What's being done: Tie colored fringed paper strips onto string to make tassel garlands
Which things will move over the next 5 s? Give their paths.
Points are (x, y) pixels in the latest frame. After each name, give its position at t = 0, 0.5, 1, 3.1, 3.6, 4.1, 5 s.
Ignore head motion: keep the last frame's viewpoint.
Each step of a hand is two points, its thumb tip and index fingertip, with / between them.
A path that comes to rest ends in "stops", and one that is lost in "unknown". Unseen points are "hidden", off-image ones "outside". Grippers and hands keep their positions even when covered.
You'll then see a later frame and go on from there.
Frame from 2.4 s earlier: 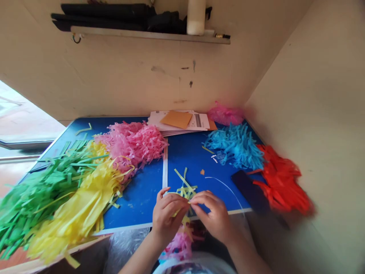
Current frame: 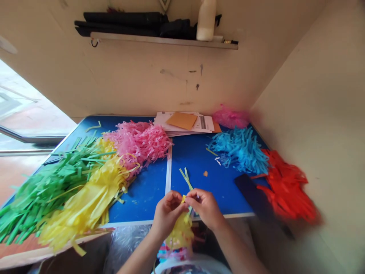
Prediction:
yellow paper tassel: (181, 227) (179, 230) (176, 224) (166, 239) stops
green fringed paper tassel: hidden hidden hidden hidden hidden (43, 183) outside
white garland string: hidden hidden (193, 191) hidden (232, 187) stops
left hand: (188, 203)/(181, 202) (187, 204)/(185, 206) (180, 196)/(182, 192) (32, 175)/(30, 177) (50, 185)/(59, 186) (39, 195)/(31, 195) (30, 153)/(43, 149)
right hand: (185, 199)/(184, 202) (187, 201)/(187, 205) (189, 192)/(187, 194) unknown

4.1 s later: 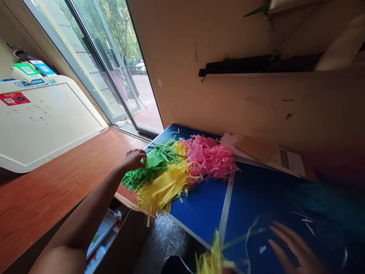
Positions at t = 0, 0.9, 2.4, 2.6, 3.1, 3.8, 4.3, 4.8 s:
green fringed paper tassel: (153, 158) (134, 165) (246, 213) (246, 217) (249, 219) (246, 215) (250, 215) (249, 210)
left hand: (150, 165)/(147, 163) (168, 142)/(169, 140) (221, 201)/(230, 201) (218, 209)/(226, 200) (238, 215)/(233, 217) (238, 204)/(230, 204) (238, 216)/(245, 214) (239, 207)/(237, 209)
right hand: (268, 241)/(263, 227) (230, 229)/(225, 227) (268, 230)/(256, 223) (264, 233)/(257, 232) (264, 225)/(262, 230) (261, 216)/(262, 220) (269, 237)/(259, 222) (261, 216)/(264, 221)

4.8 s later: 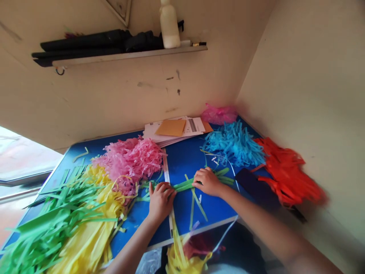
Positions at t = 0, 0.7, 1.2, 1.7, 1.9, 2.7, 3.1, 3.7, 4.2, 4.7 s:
green fringed paper tassel: (184, 186) (183, 185) (183, 185) (183, 186) (183, 185) (182, 187) (184, 188) (184, 190) (184, 180) (184, 176)
loose yellow paper scraps: (194, 201) (194, 201) (194, 201) (194, 201) hidden hidden hidden hidden hidden (195, 183)
left hand: (175, 191)/(176, 193) (175, 189)/(179, 187) (177, 187)/(180, 189) (174, 188)/(173, 191) (174, 187)/(173, 189) (176, 188)/(179, 190) (175, 192)/(175, 194) (175, 193)/(184, 191) (171, 184)/(175, 185) (174, 185)/(174, 185)
right hand: (193, 183)/(195, 185) (190, 183)/(191, 178) (187, 184)/(189, 184) (195, 179)/(196, 181) (194, 179)/(196, 180) (187, 183)/(188, 186) (193, 185)/(194, 185) (190, 186)/(189, 185) (200, 169)/(198, 168) (190, 188)/(187, 188)

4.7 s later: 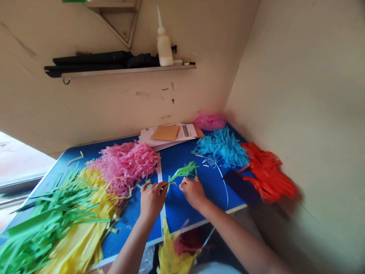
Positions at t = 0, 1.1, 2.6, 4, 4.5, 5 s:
green fringed paper tassel: (176, 177) (183, 192) (186, 229) (176, 239) (179, 228) (181, 229)
loose yellow paper scraps: (186, 183) (261, 229) hidden hidden hidden hidden
left hand: (166, 185)/(167, 186) (176, 194)/(180, 195) (180, 212)/(181, 209) (188, 215)/(184, 208) (182, 211)/(185, 211) (186, 210)/(184, 213)
right hand: (182, 188)/(179, 188) (269, 238)/(266, 240) (186, 196)/(188, 195) (184, 212)/(188, 212) (187, 207)/(186, 207) (186, 201)/(185, 202)

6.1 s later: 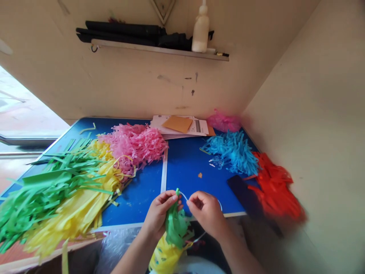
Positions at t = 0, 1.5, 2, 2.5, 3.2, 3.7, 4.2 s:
green fringed paper tassel: (176, 222) hidden hidden (162, 212) (170, 246) stops
red fringed paper sheet: hidden hidden (273, 183) (294, 181) (190, 190) (178, 180) (143, 177)
white garland string: (220, 205) (236, 193) stops
right hand: (190, 199)/(190, 206) (270, 183)/(263, 182) (278, 183)/(273, 183) (325, 154)/(318, 153) (195, 175)/(193, 177) (157, 223)/(157, 193) (133, 220)/(147, 185)

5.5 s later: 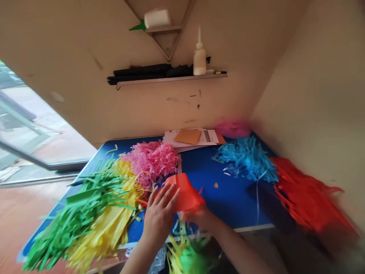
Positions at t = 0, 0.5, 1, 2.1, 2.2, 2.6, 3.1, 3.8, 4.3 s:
red fringed paper sheet: (182, 193) (203, 193) (202, 201) (202, 197) (202, 198) (202, 197) (203, 194) stops
left hand: (174, 203)/(183, 189) (198, 205)/(205, 200) (188, 209)/(197, 205) (194, 194)/(191, 200) (193, 194)/(191, 200) (194, 194)/(194, 193) (195, 201)/(199, 199) (194, 193)/(192, 198) (200, 195)/(200, 196)
right hand: (177, 216)/(175, 190) (212, 206)/(207, 201) (210, 205)/(208, 207) (209, 190)/(213, 196) (208, 190)/(213, 195) (209, 189)/(212, 186) (215, 199)/(211, 194) (208, 187)/(211, 189) (207, 193)/(208, 191)

